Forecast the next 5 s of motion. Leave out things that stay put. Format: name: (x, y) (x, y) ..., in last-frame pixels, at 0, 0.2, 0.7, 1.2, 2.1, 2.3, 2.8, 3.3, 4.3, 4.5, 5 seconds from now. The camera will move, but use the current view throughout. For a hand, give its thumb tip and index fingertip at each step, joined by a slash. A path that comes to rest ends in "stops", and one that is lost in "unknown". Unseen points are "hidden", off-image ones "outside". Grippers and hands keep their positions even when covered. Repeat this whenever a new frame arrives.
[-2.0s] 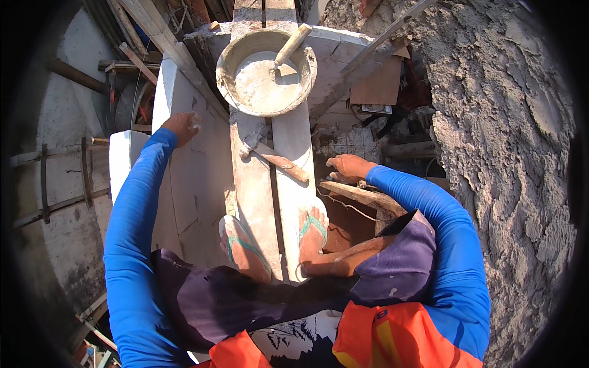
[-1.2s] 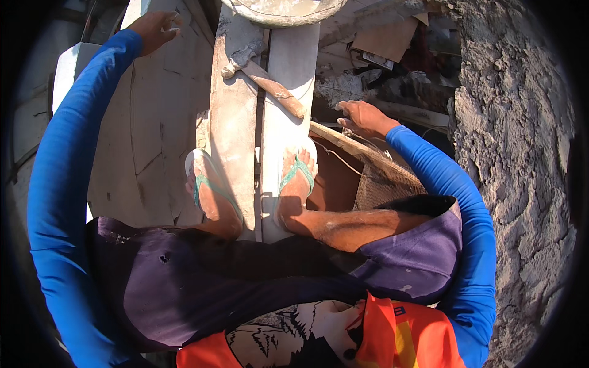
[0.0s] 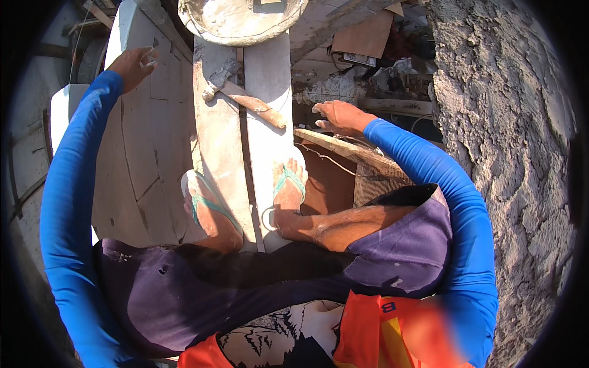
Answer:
left hand: (153, 62)/(152, 52) (154, 62)/(153, 51) (155, 59)/(153, 49) (150, 59)/(151, 48) (131, 220)/(135, 195) (151, 339)/(148, 302) unknown

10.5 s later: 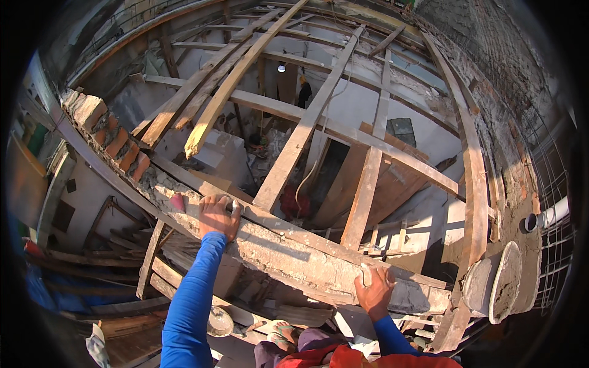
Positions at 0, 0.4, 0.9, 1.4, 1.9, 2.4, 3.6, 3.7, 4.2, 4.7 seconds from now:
left hand: (238, 205)/(228, 202) (244, 203)/(233, 200) (239, 201)/(229, 194) (228, 199)/(215, 191) (223, 203)/(218, 196) stops

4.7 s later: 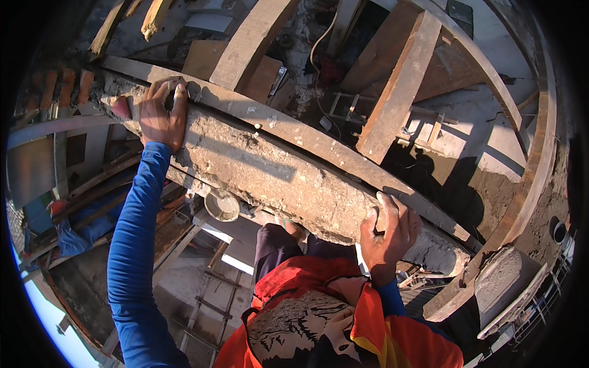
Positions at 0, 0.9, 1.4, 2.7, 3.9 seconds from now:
left hand: (181, 86)/(178, 83) (181, 88)/(176, 83) (182, 85)/(178, 82) (180, 85)/(176, 82) (150, 140)/(143, 129)

